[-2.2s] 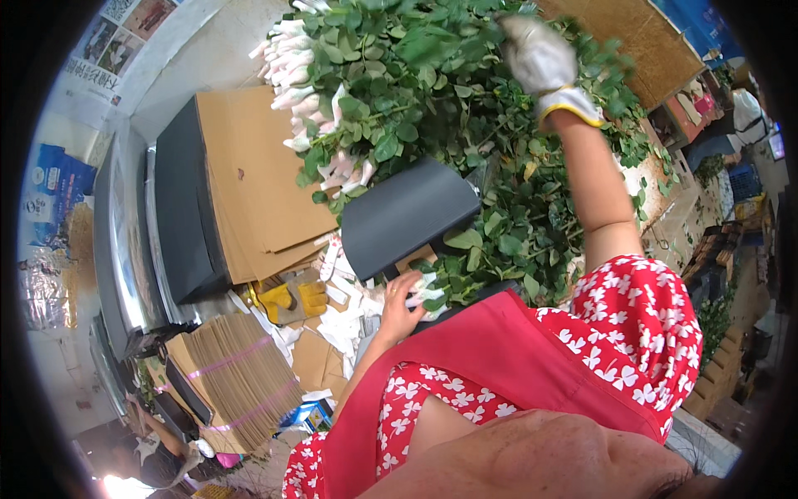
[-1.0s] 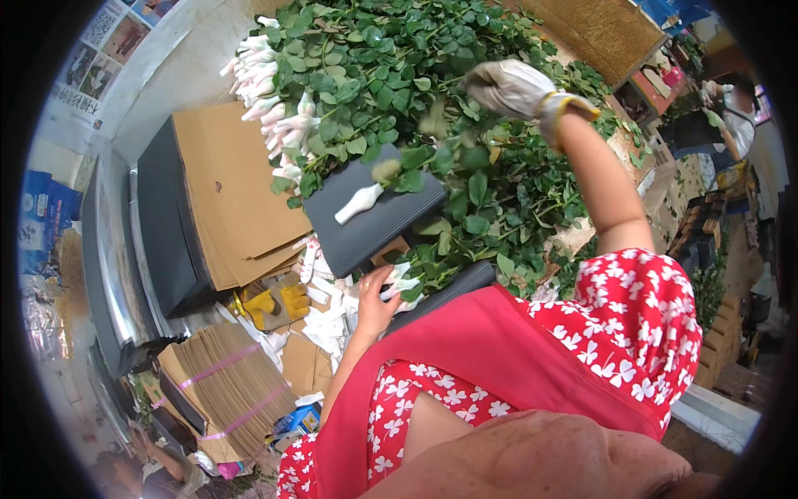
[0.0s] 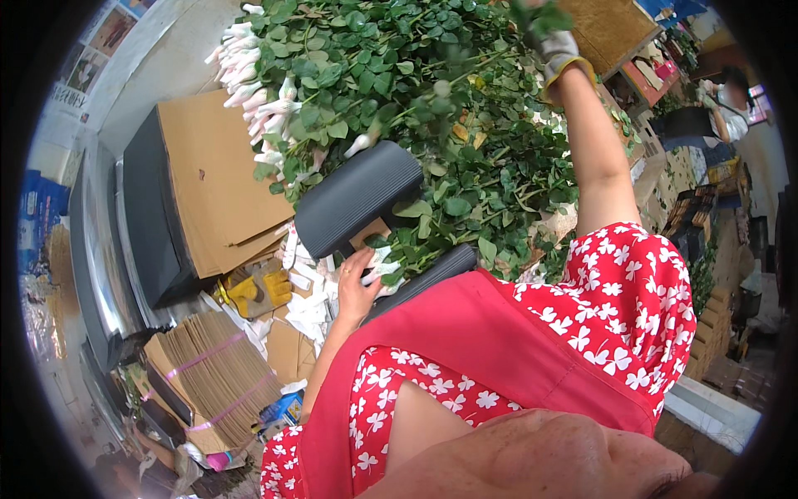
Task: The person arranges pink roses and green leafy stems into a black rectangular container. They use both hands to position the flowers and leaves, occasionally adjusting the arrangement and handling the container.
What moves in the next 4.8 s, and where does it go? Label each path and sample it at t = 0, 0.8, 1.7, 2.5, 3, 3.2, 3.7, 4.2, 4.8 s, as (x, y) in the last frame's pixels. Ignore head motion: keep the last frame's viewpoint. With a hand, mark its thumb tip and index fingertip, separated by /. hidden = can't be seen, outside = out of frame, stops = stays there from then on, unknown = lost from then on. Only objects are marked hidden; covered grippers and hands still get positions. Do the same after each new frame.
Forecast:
leafy rose stem with white net sleeve: (424, 102) (403, 99) hidden hidden hidden hidden hidden hidden hidden
handful of white foam net sleeves: hidden hidden (383, 249) (332, 275) (322, 295) hidden hidden hidden hidden
white foam net sleeve: hidden hidden (378, 292) (378, 292) (328, 317) hidden hidden hidden hidden
left hand: (379, 278)/(372, 252) (381, 280)/(371, 253) (393, 269)/(384, 243) (328, 276)/(325, 271) (336, 310)/(329, 300) (388, 289)/(377, 265) (400, 288)/(394, 265) (389, 275)/(380, 255) (380, 274)/(369, 249)
right hand: (528, 28)/(522, 18) (451, 96)/(450, 88) (432, 196)/(429, 193) (471, 242)/(463, 236) (468, 239)/(462, 233) (433, 242)/(421, 235) (398, 252)/(396, 244) (385, 246)/(389, 242) (484, 33)/(479, 19)

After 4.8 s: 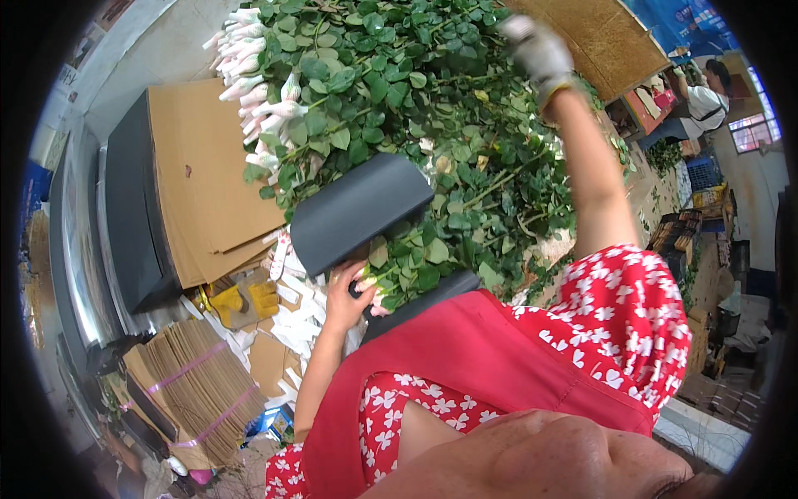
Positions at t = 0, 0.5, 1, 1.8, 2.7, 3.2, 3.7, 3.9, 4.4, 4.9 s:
black wrapping sheet: hidden hidden hidden hidden (425, 209) (417, 295) (416, 293) (402, 297) (418, 283) (437, 289)
small brown cardboard piece: hidden hidden (270, 359) (270, 359) (270, 359) (270, 359) (270, 359) (264, 365) (394, 255) (387, 269)
pink rose with leafy stem: hidden (392, 248) (415, 235) (369, 246) hidden hidden hidden hidden hidden hidden
left hand: (372, 290)/(361, 264) (370, 281)/(356, 257) (365, 271)/(366, 256) (369, 274)/(368, 255) (350, 299)/(344, 280) (376, 319)/(386, 304) (393, 312)/(389, 296) (393, 311)/(393, 297) (382, 317)/(384, 301) (376, 305)/(371, 288)
right hand: (502, 51)/(498, 36) (394, 256)/(387, 244) (428, 229)/(425, 223) (393, 243)/(376, 238) (425, 201)/(404, 183) (398, 283)/(362, 276) (334, 356)/(309, 347) (275, 363)/(266, 356) (406, 256)/(403, 250) (412, 266)/(419, 260)

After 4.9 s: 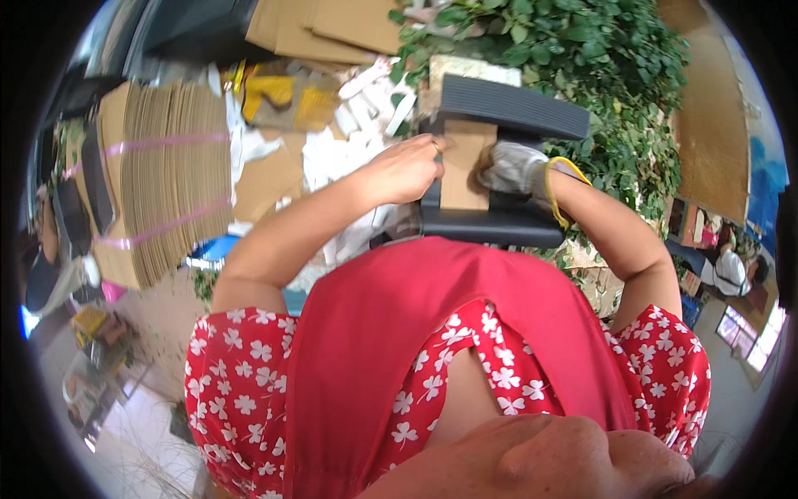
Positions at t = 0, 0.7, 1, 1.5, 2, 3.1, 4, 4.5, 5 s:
black wrapping sheet: (501, 215) (529, 162) stops
small brown cardboard piece: (466, 165) (464, 169) (455, 159) (468, 143) stops
leafy rose stem with white net sleeve: hidden (533, 29) (522, 62) (499, 196) (508, 201) hidden hidden hidden hidden
leafy rose stem with white net sleeve: hidden hidden hidden hidden hidden (500, 49) (558, 46) (500, 72) hidden
left hand: (432, 190)/(438, 171) (436, 208)/(454, 165) (432, 185)/(439, 169) (436, 197)/(456, 175) (430, 210)/(443, 200) (421, 204)/(439, 172) (412, 200)/(434, 173) (413, 198)/(434, 171) (425, 203)/(444, 173)
right hand: (490, 179)/(496, 179) (564, 50)/(559, 40) (643, 154)/(643, 138) (581, 84)/(578, 74) outside (546, 43)/(540, 44) (619, 73)/(617, 75) (562, 89)/(559, 90) (633, 55)/(631, 41)

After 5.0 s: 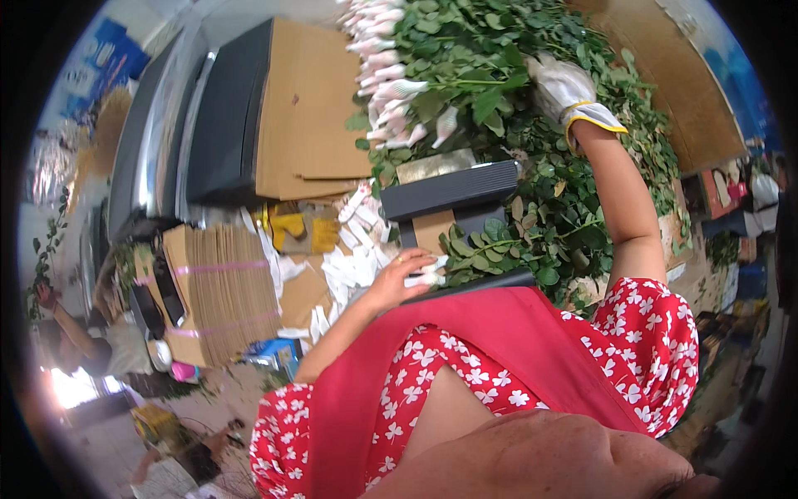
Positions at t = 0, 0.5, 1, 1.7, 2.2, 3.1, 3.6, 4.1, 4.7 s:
leafy rose stem with white net sleeve: (461, 85) (488, 157) (433, 48) hidden hidden hidden hidden hidden hidden
leafy rose stem with white net sleeve: hidden hidden hidden (456, 88) (484, 110) (469, 199) (474, 239) (482, 244) (486, 236)
left hand: (424, 290)/(432, 262) (427, 292)/(436, 263) (423, 294)/(430, 266) (422, 290)/(422, 253) (427, 283)/(432, 254) (431, 284)/(434, 254) (428, 272)/(433, 256) (427, 275)/(433, 262) (421, 273)/(433, 259)
right hand: (545, 76)/(538, 63) (523, 180)/(519, 175) (477, 69)/(471, 54) (499, 94)/(484, 76) (562, 112)/(556, 101) (525, 195)/(520, 186) (519, 230)/(507, 208) (522, 198)/(522, 196) (640, 94)/(644, 73)

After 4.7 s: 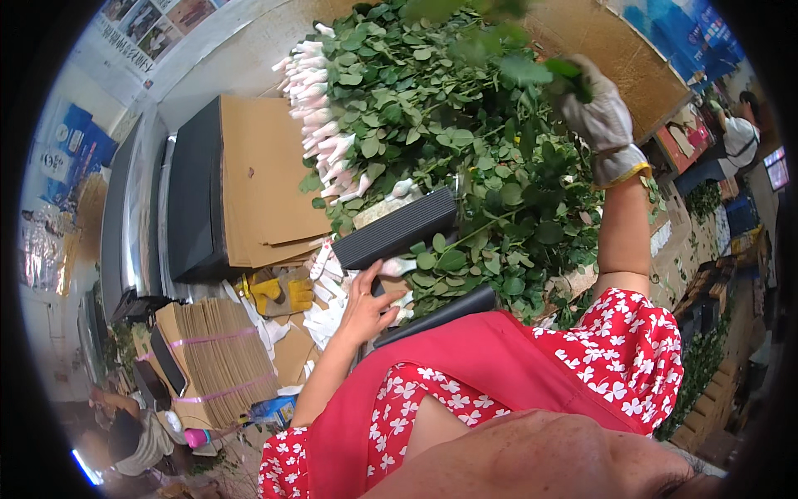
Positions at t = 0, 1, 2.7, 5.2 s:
bunch of pink roses in net sleeves: (493, 37) outside (386, 170) hidden
left hand: (395, 309)/(403, 294) (403, 306)/(403, 288) (405, 322)/(404, 295) (367, 211)/(364, 201)
right hand: (549, 83)/(549, 61) outside (428, 148)/(425, 144) (452, 10)/outside

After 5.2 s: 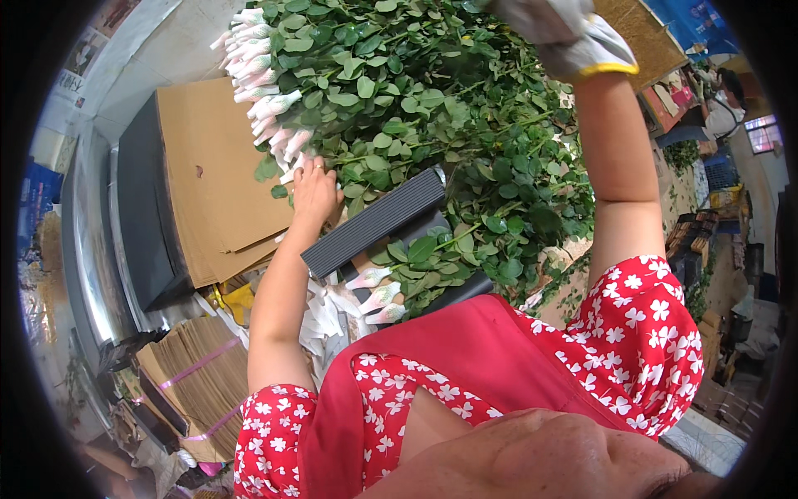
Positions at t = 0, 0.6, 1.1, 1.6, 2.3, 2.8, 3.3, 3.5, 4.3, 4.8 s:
leafy rose stem with white net sleeve: (426, 253) (426, 253) (422, 246) (405, 239) hidden hidden hidden hidden hidden hidden
bunch of pink roses in net sleeves: hidden (323, 194) (519, 136) (669, 119) (426, 196) (486, 132) (401, 246) (400, 260) (395, 195) (386, 246)
left hand: (336, 192)/(331, 181) (311, 179)/(302, 186) (382, 275)/(382, 260) (376, 257)/(381, 255) (338, 199)/(376, 181) (390, 306)/(393, 277) (323, 246)/(361, 221) (363, 270)/(364, 236) (344, 319)/(328, 302) (365, 299)/(366, 311)
right hand: outside (350, 208)/(324, 187) unknown

